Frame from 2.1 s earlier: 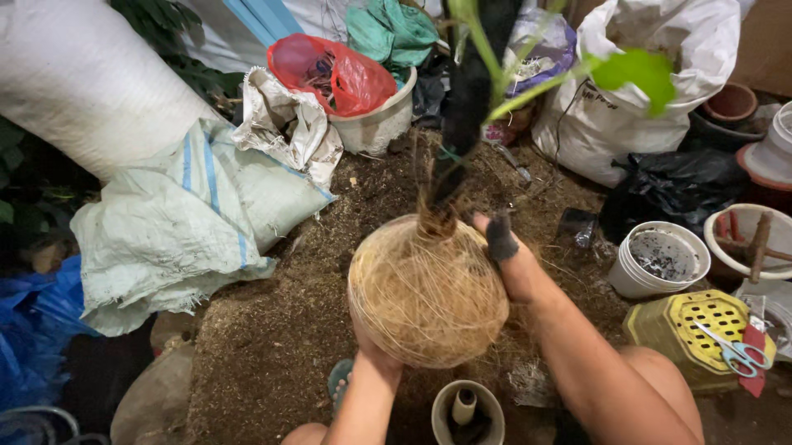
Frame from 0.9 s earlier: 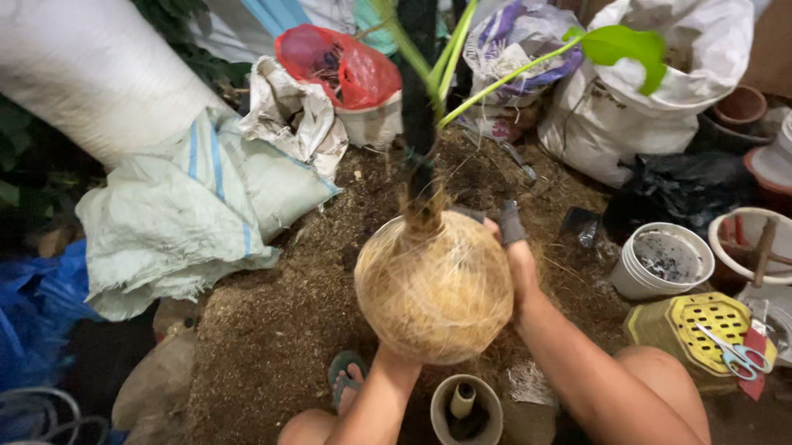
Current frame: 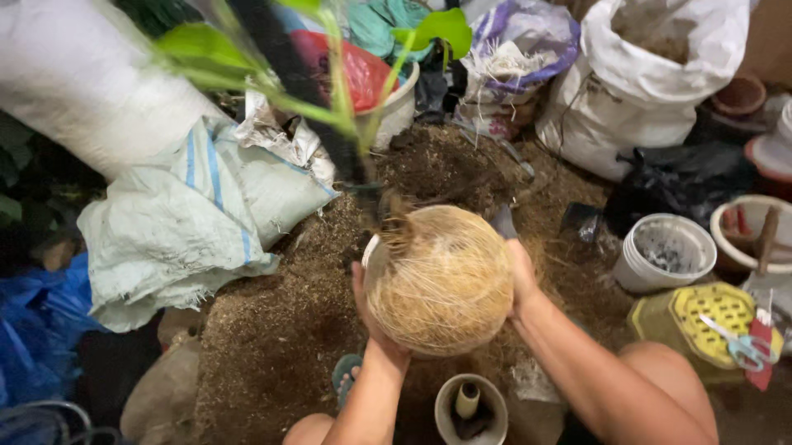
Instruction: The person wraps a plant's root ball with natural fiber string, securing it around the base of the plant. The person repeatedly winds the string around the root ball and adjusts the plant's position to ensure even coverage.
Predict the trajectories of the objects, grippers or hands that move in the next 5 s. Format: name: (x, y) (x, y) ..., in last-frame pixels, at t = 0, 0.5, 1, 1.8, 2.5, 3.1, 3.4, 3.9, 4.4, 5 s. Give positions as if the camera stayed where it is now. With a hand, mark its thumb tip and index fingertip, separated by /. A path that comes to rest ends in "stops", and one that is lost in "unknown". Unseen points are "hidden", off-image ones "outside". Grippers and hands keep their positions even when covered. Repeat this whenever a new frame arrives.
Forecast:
leafy plant with fiber-wrapped root ball and black pole: (439, 281) (418, 270) (425, 272) (437, 274) (439, 271) (422, 272) (419, 269) (434, 252) (449, 249) (427, 263)
left hand: (354, 266)/(400, 242) (346, 276)/(378, 241) (343, 270)/(387, 243) (360, 255)/(409, 232) (355, 265)/(403, 240) (360, 266)/(408, 241) (358, 267)/(404, 238) (357, 280)/(394, 243) (341, 235)/(384, 227) (343, 268)/(387, 238)
right hand: (498, 217)/(459, 229) (481, 233)/(443, 232) (485, 229)/(454, 236) (494, 231)/(462, 236) (515, 211)/(459, 223) (525, 220)/(477, 207) (497, 220)/(467, 214) (522, 213)/(459, 215) (498, 216)/(465, 212) (490, 217)/(454, 217)

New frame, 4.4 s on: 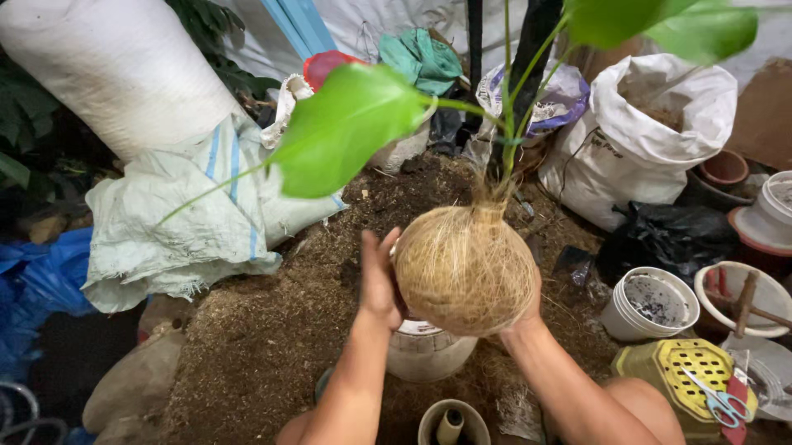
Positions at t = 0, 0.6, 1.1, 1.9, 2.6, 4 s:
leafy plant with fiber-wrapped root ball and black pole: (467, 269) (444, 280) (447, 269) (438, 252) (461, 279) (473, 267)
left hand: (366, 239)/(404, 239) (364, 271)/(407, 250) (369, 274)/(406, 249) (374, 263)/(408, 239) (388, 269)/(431, 250) (393, 265)/(418, 261)
right hand: (519, 244)/(486, 237) (511, 244)/(474, 240) (532, 235)/(461, 235) (532, 224)/(469, 221) (529, 224)/(473, 228) (518, 242)/(488, 234)

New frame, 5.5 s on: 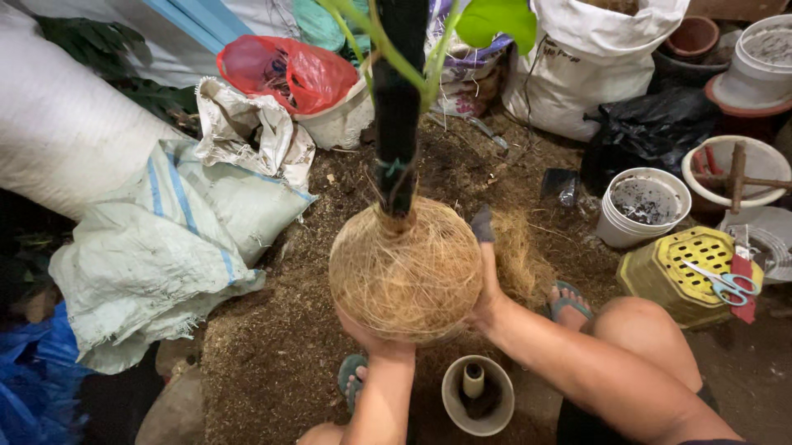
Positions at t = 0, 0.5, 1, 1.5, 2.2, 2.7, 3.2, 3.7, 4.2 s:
leafy plant with fiber-wrapped root ball and black pole: (406, 269) (432, 258) (422, 292) (345, 305) (304, 322) (298, 333) (293, 330) (315, 338) (388, 373)
left hand: (334, 281)/(366, 245) (332, 273)/(330, 254) (379, 273)/(377, 249) (262, 309)/(270, 293) (209, 335)/(219, 315) (201, 343)/(214, 326) (199, 344)/(213, 329) (223, 338)/(235, 325) (303, 344)/(321, 327)
right hand: (479, 224)/(423, 236) (483, 212)/(444, 216) (471, 206)/(425, 237) (496, 209)/(493, 197) (476, 279)/(469, 280) (522, 225)/(530, 174) (542, 209)/(516, 194) (468, 258)/(455, 250) (556, 3)/(546, 11)

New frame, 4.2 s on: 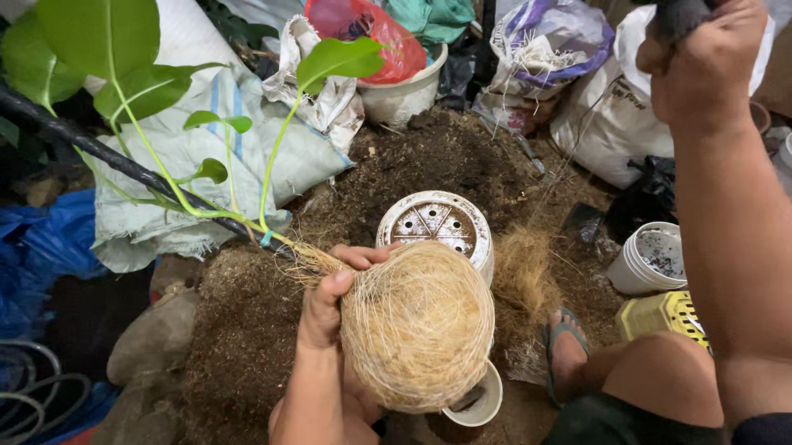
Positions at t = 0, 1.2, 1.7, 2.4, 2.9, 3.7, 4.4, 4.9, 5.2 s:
leafy plant with fiber-wrapped root ball and black pole: (417, 325) (342, 256) (354, 295) (375, 245) (413, 276) (367, 253) (432, 291) (397, 254) (387, 253)
thin pale string: (569, 161) hidden (452, 170) (465, 168) (475, 167) hidden hidden hidden hidden
left hand: (345, 277)/(363, 267) (265, 255)/(288, 233) (270, 250)/(297, 245) (307, 237)/(314, 225) (341, 244)/(349, 232) (298, 238)/(312, 224) (378, 250)/(387, 240) (324, 234)/(331, 223) (321, 237)/(327, 225)
right hand: (672, 10)/(660, 16) (449, 249)/(426, 240) (523, 137)/(518, 139) (437, 391)/(424, 373) (495, 105)/(483, 114) (471, 315)/(465, 311) (467, 171)/(468, 179) (427, 363)/(418, 347) (444, 399)/(426, 380)

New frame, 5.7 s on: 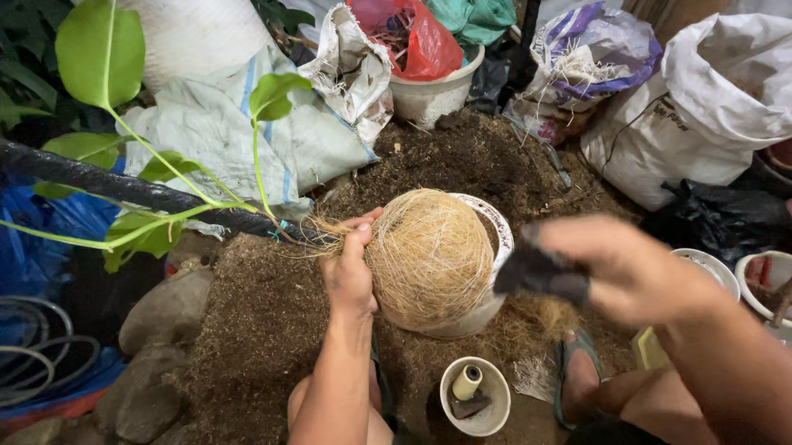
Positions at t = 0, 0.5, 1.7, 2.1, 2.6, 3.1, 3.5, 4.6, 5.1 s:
leafy plant with fiber-wrapped root ball and black pole: (428, 258) (453, 278) (435, 248) (425, 260) (406, 243) (409, 260) (402, 255) (428, 263) (416, 261)
left hand: (362, 232)/(369, 220) (379, 235)/(391, 225) (354, 223)/(365, 211) (349, 231)/(359, 220) (325, 226)/(335, 217) (322, 230)/(335, 221) (322, 232)/(332, 222) (367, 241)/(375, 228) (396, 236)/(399, 230)
right hand: (537, 288)/(513, 281) (465, 215)/(463, 215) (434, 357)/(421, 344) (479, 166)/(477, 170) (467, 374)/(462, 365) (411, 252)/(399, 245) (512, 327)/(501, 317) (447, 190)/(436, 179) (525, 336)/(511, 322)

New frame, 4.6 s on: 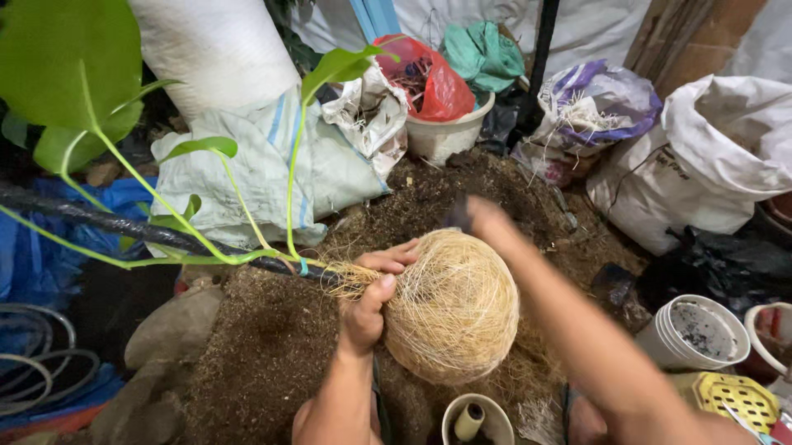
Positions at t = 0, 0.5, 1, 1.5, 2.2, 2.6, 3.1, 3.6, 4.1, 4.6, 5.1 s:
leafy plant with fiber-wrapped root ball and black pole: (449, 307) (437, 303) (441, 306) (444, 325) (416, 343) (384, 378) (383, 400) (383, 364) (373, 384) (357, 335) (360, 397)
left hand: (392, 281)/(400, 268) (420, 278)/(422, 272) (412, 276)/(416, 268) (430, 295)/(434, 286) (412, 300)/(414, 296) (362, 322)/(371, 295) (318, 336)/(341, 328) (321, 287)/(346, 295) (358, 307)/(341, 284) (284, 271)/(320, 276) (318, 327)/(336, 314)
right hand: (467, 234)/(458, 222) (540, 389)/(527, 373) (436, 376)/(426, 349) (473, 229)/(467, 230) (516, 374)/(499, 354) (411, 307)/(400, 302) (378, 303)/(362, 295) (397, 369)/(385, 356) (413, 306)/(386, 293) outside (366, 342)/(353, 330)

